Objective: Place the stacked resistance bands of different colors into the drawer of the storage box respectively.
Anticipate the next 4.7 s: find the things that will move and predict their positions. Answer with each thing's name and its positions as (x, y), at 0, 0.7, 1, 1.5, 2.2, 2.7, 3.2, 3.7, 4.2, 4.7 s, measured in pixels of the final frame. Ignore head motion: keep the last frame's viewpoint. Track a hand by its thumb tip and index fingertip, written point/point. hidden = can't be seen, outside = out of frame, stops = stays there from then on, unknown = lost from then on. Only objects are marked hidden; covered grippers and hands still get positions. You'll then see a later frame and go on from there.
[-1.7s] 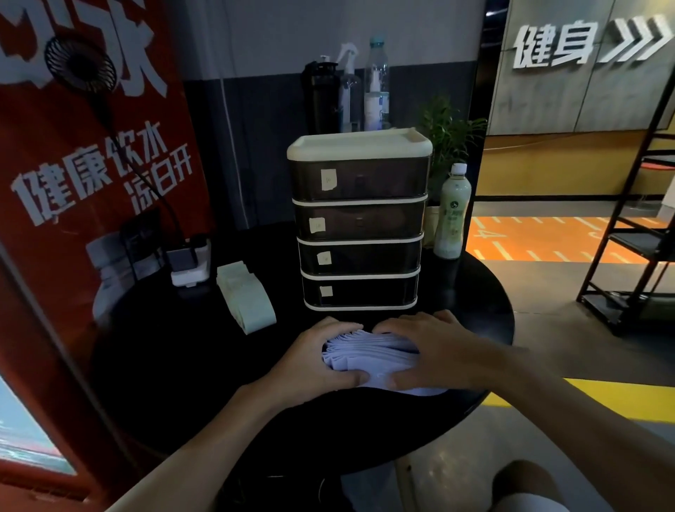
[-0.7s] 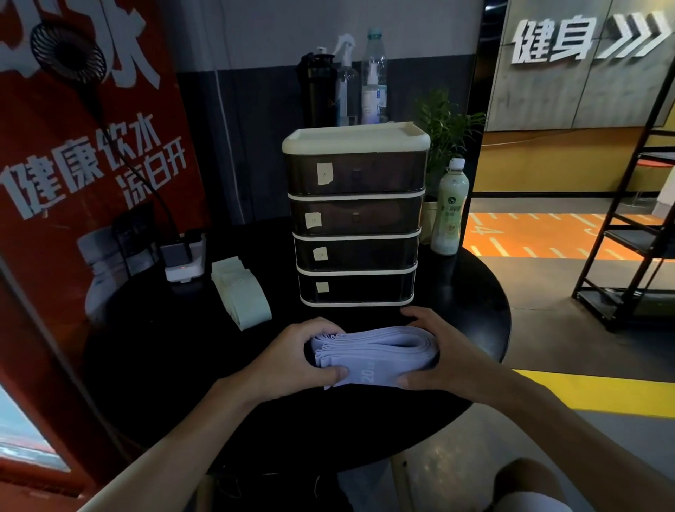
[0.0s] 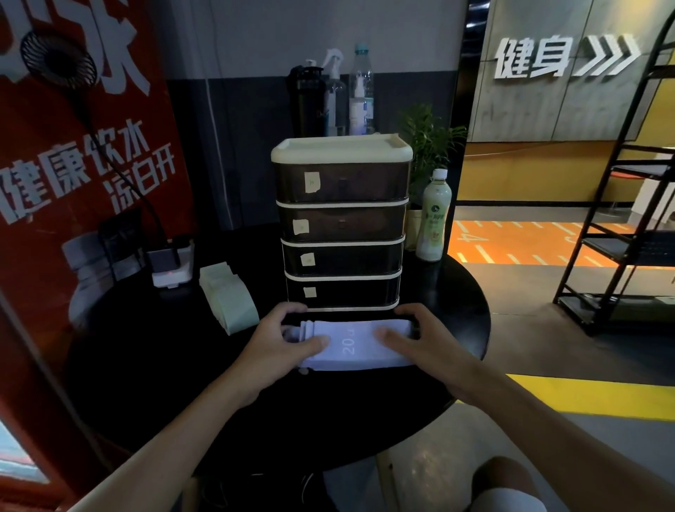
stack of purple resistance bands: (355, 345) (353, 358) (358, 355) (358, 355) (358, 355) (360, 356) (354, 358) (353, 373) (353, 386) (348, 327)
smoky plastic drawer with tape label: (343, 259) (343, 259) (343, 259) (343, 259) (344, 280) (347, 287) stops
left hand: (328, 339)/(311, 310) (328, 337)/(313, 324) (321, 298)/(312, 282) (305, 269)/(300, 249) (300, 296)/(301, 267) (318, 319)/(301, 321) (336, 330)/(314, 349) (342, 375)/(335, 327) (337, 399)/(339, 360) (322, 337)/(320, 303)
right hand: (376, 334)/(389, 315) (373, 327)/(384, 323) (378, 288)/(390, 276) (378, 274)/(387, 241) (391, 301)/(409, 255) (403, 329)/(409, 340) (357, 347)/(371, 341) (356, 382)/(369, 342) (370, 403)/(365, 359) (370, 335)/(373, 301)

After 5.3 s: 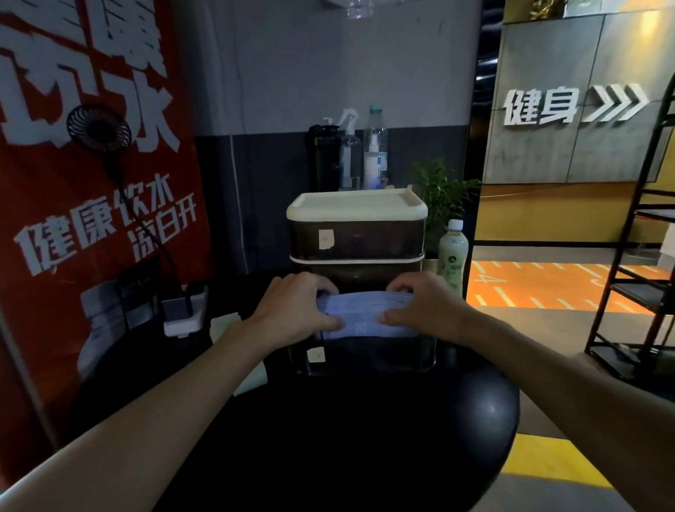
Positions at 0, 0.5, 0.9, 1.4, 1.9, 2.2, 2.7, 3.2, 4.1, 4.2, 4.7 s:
stack of purple resistance bands: (365, 315) (364, 322) (349, 313) (349, 313) (349, 313) (349, 313) (349, 313) hidden hidden hidden hidden
smoky plastic drawer with tape label: (364, 352) (364, 352) (358, 352) (360, 346) (355, 340) (354, 339) (354, 320) (351, 308) stops
left hand: (344, 321)/(338, 294) (347, 333)/(337, 307) (330, 346)/(303, 286) (329, 354)/(304, 282) (320, 344)/(295, 272) (316, 347)/(304, 271) (312, 326)/(301, 273) (311, 308)/(299, 270) (230, 330)/(233, 316) (237, 331)/(228, 310) (239, 335)/(233, 319)
right hand: (378, 318)/(385, 300) (376, 322)/(389, 292) (396, 357)/(408, 279) (393, 342)/(411, 281) (383, 339)/(411, 277) (390, 342)/(408, 276) (376, 322)/(410, 272) (376, 301)/(404, 271) (270, 367)/(280, 355) (245, 361)/(262, 358) (223, 350)/(239, 353)

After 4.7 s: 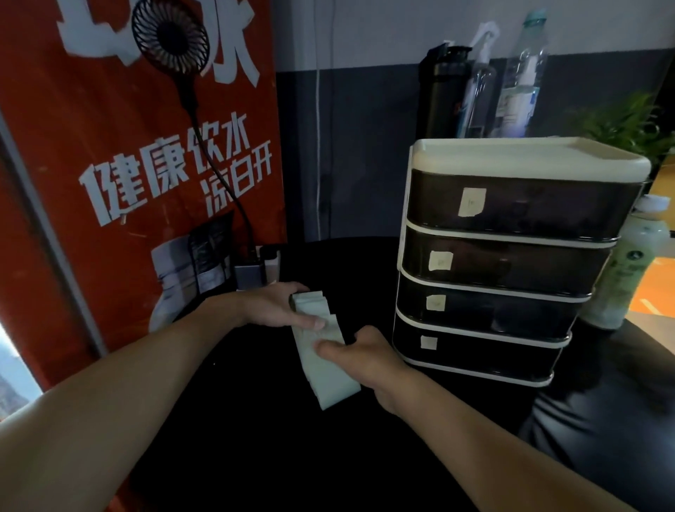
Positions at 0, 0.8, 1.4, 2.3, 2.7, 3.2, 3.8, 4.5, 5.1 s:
stack of green resistance bands: (323, 350) (286, 351) (265, 357) (465, 467) outside (545, 508) (521, 495) outside outside
left hand: (327, 326)/(312, 298) (284, 332)/(263, 308) (257, 358)/(240, 307) (450, 489)/(431, 356) outside/(507, 438) outside/(501, 448) outside/(478, 439) outside/(468, 475) (505, 480)/(492, 441)
right hand: (308, 344)/(322, 345) (277, 364)/(304, 341) (262, 366)/(304, 325) (488, 486)/(451, 421) outside/(519, 425) outside/(552, 421) outside/(543, 439) (553, 499)/(563, 460) (556, 472)/(546, 460)

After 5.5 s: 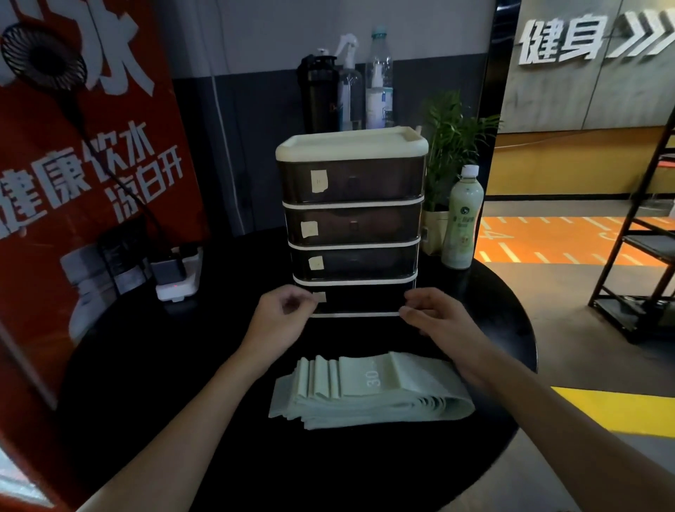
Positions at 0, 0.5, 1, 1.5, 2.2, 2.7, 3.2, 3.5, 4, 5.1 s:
stack of green resistance bands: (371, 391) (371, 391) (371, 391) (371, 391) (389, 396) (386, 398) (387, 396) (363, 385) (362, 390) (365, 401)
smoky plastic drawer with tape label: (356, 298) (356, 297) (358, 307) (358, 323) stops
left hand: (314, 298)/(320, 301) (318, 308)/(304, 267) (306, 308)/(300, 283) (300, 316)/(296, 295) (410, 374)/(410, 376) (398, 367)/(401, 373) (390, 354)/(378, 366) (348, 339)/(342, 357) (345, 365)/(339, 363) (354, 427)/(348, 369)
right hand: (397, 310)/(400, 298) (393, 303)/(409, 264) (409, 286)/(429, 266) (417, 292)/(435, 278) (471, 417)/(449, 399) (454, 391)/(467, 405) (415, 351)/(418, 362) (394, 349)/(391, 338) (376, 389)/(384, 369) (383, 424)/(378, 369)

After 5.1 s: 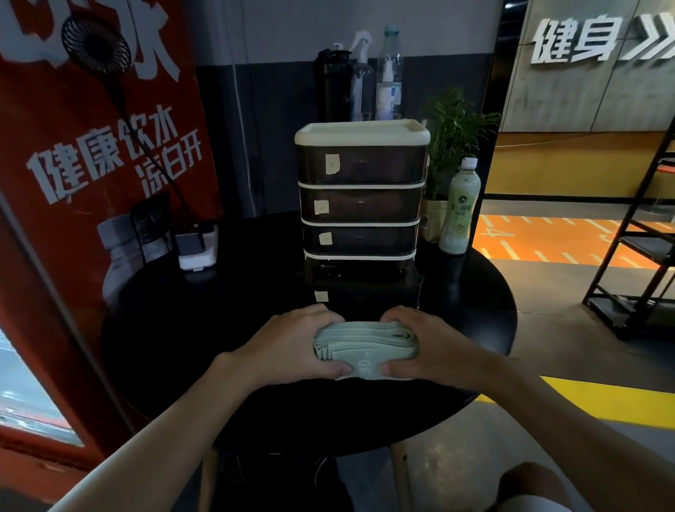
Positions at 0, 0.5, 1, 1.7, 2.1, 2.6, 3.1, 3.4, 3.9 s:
stack of green resistance bands: (365, 349) (365, 255) (364, 269) (358, 265) (358, 265) (358, 265) hidden hidden hidden
four-tier storage box with white frame: (362, 204) (362, 204) (362, 204) (362, 204) (362, 204) (362, 204) (362, 204) (336, 201) (278, 197)
smoky plastic drawer with tape label: (361, 293) (361, 293) (361, 293) (358, 291) (359, 294) (357, 281) (357, 273) (337, 273) (337, 273)
left hand: (354, 370)/(351, 327) (353, 270)/(346, 239) (354, 285)/(348, 257) (336, 307)/(314, 249) (329, 306)/(306, 244) (332, 284)/(308, 245) (331, 273)/(307, 234) (312, 273)/(284, 230) (265, 264)/(238, 231)
right hand: (379, 370)/(377, 327) (371, 269)/(382, 242) (369, 280)/(384, 255) (388, 291)/(414, 243) (389, 303)/(422, 242) (382, 287)/(406, 247) (377, 273)/(407, 251) (358, 272)/(383, 234) (305, 260)/(326, 234)

